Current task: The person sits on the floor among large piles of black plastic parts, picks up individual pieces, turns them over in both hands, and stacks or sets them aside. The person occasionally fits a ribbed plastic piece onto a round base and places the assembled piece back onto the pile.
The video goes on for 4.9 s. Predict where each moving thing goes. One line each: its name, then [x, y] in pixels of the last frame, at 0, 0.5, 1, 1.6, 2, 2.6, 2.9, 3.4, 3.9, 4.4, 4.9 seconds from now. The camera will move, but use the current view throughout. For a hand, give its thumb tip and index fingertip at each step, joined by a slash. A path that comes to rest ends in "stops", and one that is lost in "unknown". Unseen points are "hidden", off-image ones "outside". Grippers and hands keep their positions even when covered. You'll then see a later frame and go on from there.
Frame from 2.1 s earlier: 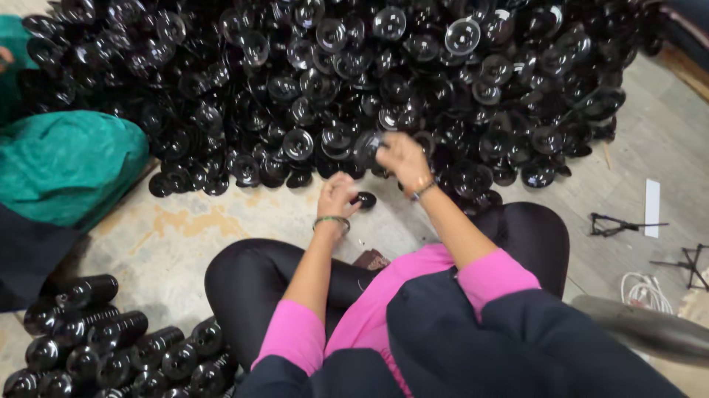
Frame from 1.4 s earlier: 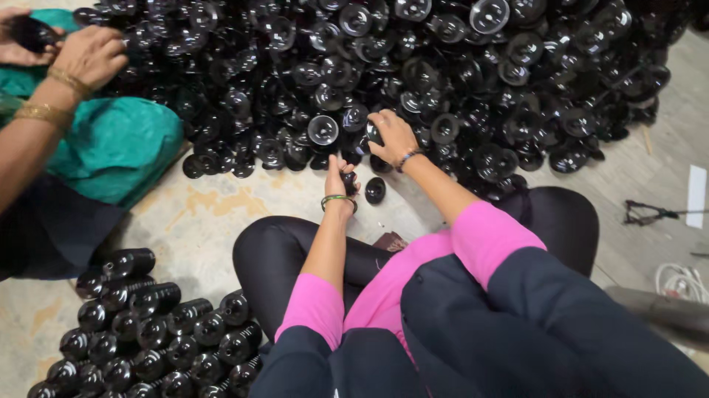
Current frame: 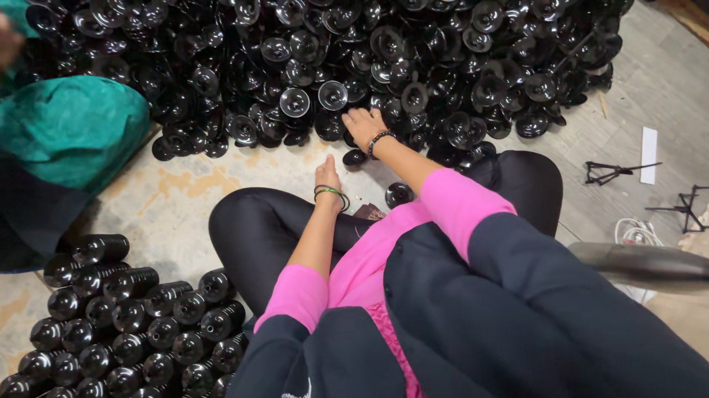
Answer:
ribbed stack of black plastic discs: hidden [337, 165] [342, 168] [362, 174] [336, 168] [368, 177] [362, 174] [342, 163] [353, 164] [308, 145] [327, 151]
black plastic disc: hidden hidden [363, 150] [376, 160] hidden hidden hidden hidden hidden hidden hidden
black plastic disc: hidden hidden hidden hidden hidden hidden [387, 144] [379, 141] [365, 155] hidden hidden
black plastic disc: hidden hidden hidden hidden hidden hidden hidden hidden hidden [328, 127] [355, 130]
left hand: [327, 146]/[336, 165] [329, 138]/[320, 144] [322, 136]/[340, 148] [372, 162]/[369, 154] [352, 147]/[340, 146] [366, 155]/[371, 160] [366, 159]/[362, 153] [339, 142]/[333, 146] [352, 148]/[349, 147] [316, 137]/[298, 134] [316, 134]/[311, 136]
right hand: [348, 128]/[336, 108] [347, 168]/[348, 144] [361, 153]/[365, 146] [370, 172]/[364, 166] [389, 205]/[385, 178] [376, 183]/[365, 156] [367, 168]/[361, 138] [376, 135]/[377, 121] [374, 156]/[367, 137] [334, 123]/[329, 118] [355, 125]/[353, 118]

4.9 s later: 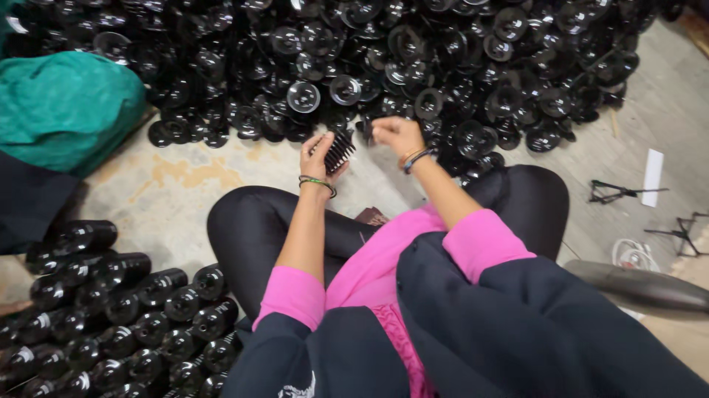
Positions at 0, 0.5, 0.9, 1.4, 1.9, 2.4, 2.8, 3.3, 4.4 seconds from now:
ribbed stack of black plastic discs: [336, 153] [351, 157] [358, 160] [190, 162] [149, 219] stops
left hand: [326, 134]/[320, 135] [355, 151]/[342, 138] [361, 183]/[345, 135] [221, 162]/[173, 137] [173, 206]/[149, 205] [173, 80]/[146, 90] [280, 42]/[263, 44] [403, 67]/[378, 53] [312, 134]/[292, 116]
right hand: [368, 127]/[365, 120] [376, 145]/[372, 142] [367, 145]/[363, 139] [380, 182]/[377, 168] [368, 207]/[364, 197] [327, 203]/[322, 194] [358, 198]/[352, 185] [363, 190]/[360, 176] [417, 138]/[417, 128]

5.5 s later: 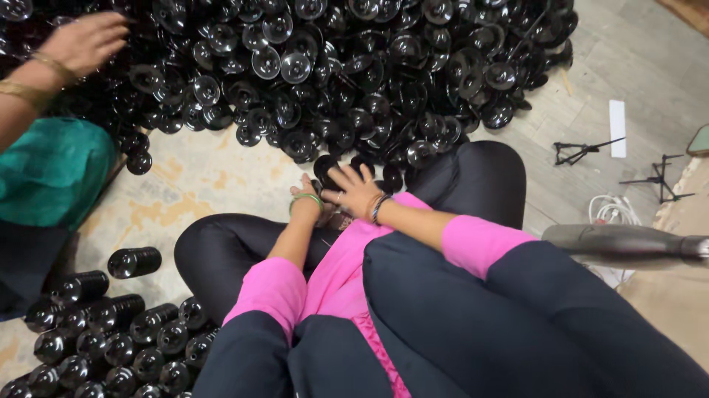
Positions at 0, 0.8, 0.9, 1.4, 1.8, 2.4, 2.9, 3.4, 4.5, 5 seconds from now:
ribbed stack of black plastic discs: hidden [320, 177] [320, 185] [314, 180] [320, 180] [331, 187] [332, 186] [297, 183] [327, 188] [320, 186]
left hand: [337, 203]/[302, 174] [340, 184]/[320, 166] [337, 190]/[320, 171] [320, 161]/[324, 169] [304, 161]/[337, 166] [314, 161]/[345, 180] [311, 162]/[346, 181] [293, 154]/[294, 161] [317, 155]/[336, 163] [319, 160]/[320, 169]
right hand: [346, 199]/[327, 190] [363, 142]/[354, 123] [364, 140]/[356, 119] [374, 132]/[376, 115] [320, 180]/[312, 162] [335, 180]/[335, 175] [338, 182]/[333, 173] [331, 194]/[319, 177] [328, 180]/[326, 176] [332, 172]/[331, 166]

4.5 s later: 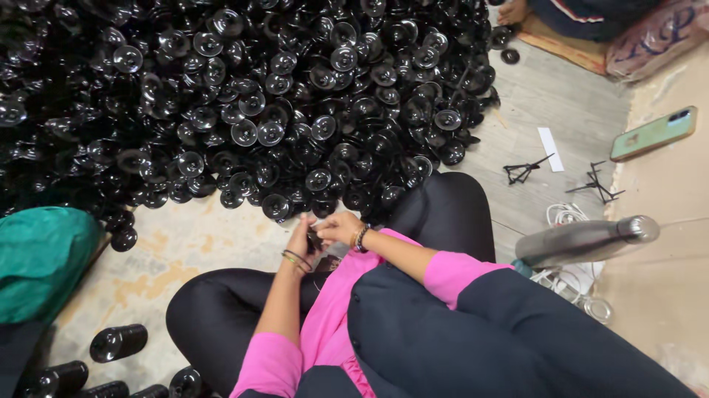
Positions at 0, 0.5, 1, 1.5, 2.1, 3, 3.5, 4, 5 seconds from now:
ribbed stack of black plastic discs: [314, 237] [306, 237] [300, 228] [307, 225] [315, 223] [305, 227] [315, 226] [323, 236] [317, 233]
black plastic disc: hidden hidden [321, 182] [316, 220] hidden hidden hidden hidden hidden
left hand: [301, 208]/[318, 213] [303, 212]/[304, 221] [276, 208]/[300, 209] [279, 208]/[315, 206] [295, 207]/[306, 196] [297, 208]/[296, 209] [307, 213]/[312, 208] [337, 230]/[323, 217] [323, 226]/[316, 216]
right hand: [314, 229]/[311, 225] [316, 221]/[315, 216] [325, 185]/[323, 178] [324, 225]/[313, 208] [317, 217]/[316, 210] [316, 153]/[326, 141] [332, 227]/[333, 220] stops

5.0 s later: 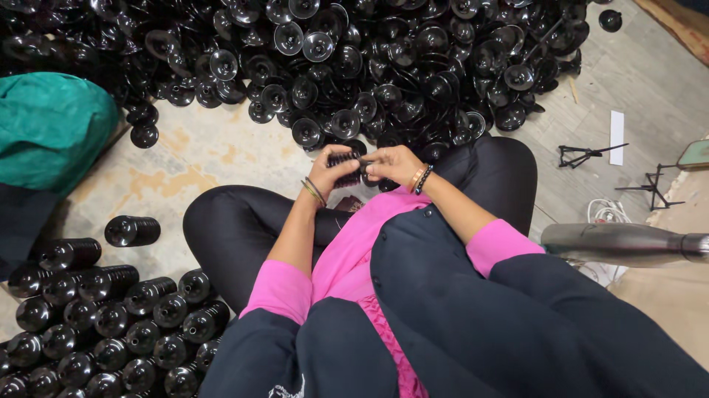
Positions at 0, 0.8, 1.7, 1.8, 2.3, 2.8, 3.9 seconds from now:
ribbed stack of black plastic discs: [345, 169] [328, 150] [320, 146] [315, 146] [329, 147] [340, 157] [342, 153]
black plastic disc: hidden hidden hidden hidden [376, 114] [357, 153] hidden
left hand: [353, 164]/[347, 152] [320, 132]/[314, 131] [313, 129]/[306, 124] [305, 125]/[300, 125] [320, 130]/[320, 126] [347, 146]/[336, 136] [312, 130]/[336, 132]
right hand: [368, 168]/[360, 158] [353, 119]/[354, 107] [346, 138]/[343, 124] [342, 155]/[336, 141] [372, 116]/[373, 107] [360, 146]/[356, 137] [351, 154]/[358, 134]

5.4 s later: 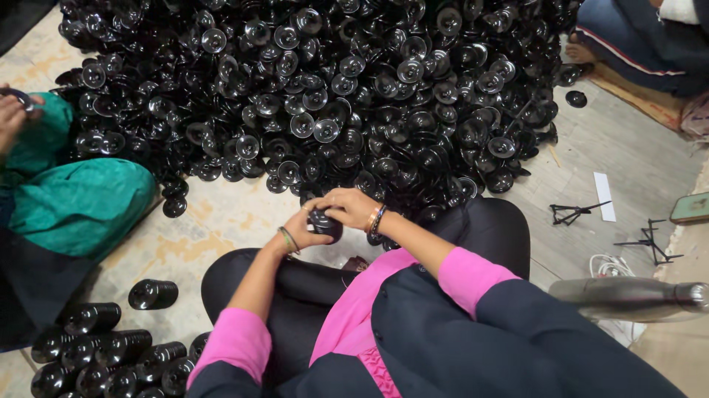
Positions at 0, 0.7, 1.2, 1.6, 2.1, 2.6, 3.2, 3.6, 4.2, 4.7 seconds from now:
ribbed stack of black plastic discs: [153, 294] [153, 294] [153, 294] [132, 326] [116, 333] [116, 333] [116, 333] [116, 333] [38, 369] [25, 371]
ribbed stack of black plastic discs: [325, 224] [221, 251] [183, 297] [151, 335] [151, 343] [127, 347] [79, 377] [79, 377] [49, 397] outside
cluster of black disc stacks: [111, 359] [111, 359] [111, 359] outside outside outside outside outside outside outside
left hand: [332, 240]/[326, 194] [219, 263]/[204, 241] [232, 266]/[221, 248] [180, 310]/[159, 298] [232, 336]/[225, 311] [196, 358]/[172, 344] outside [146, 291]/[131, 271] [124, 375]/[89, 358] [240, 384]/[228, 367]
right hand: [330, 212]/[321, 205] [365, 228]/[360, 218] [383, 226]/[380, 216] [375, 231]/[371, 222] [374, 231]/[370, 223] [378, 231]/[375, 223] [382, 235]/[380, 231] [376, 229]/[374, 225] [385, 228]/[384, 225] [374, 228]/[371, 225]

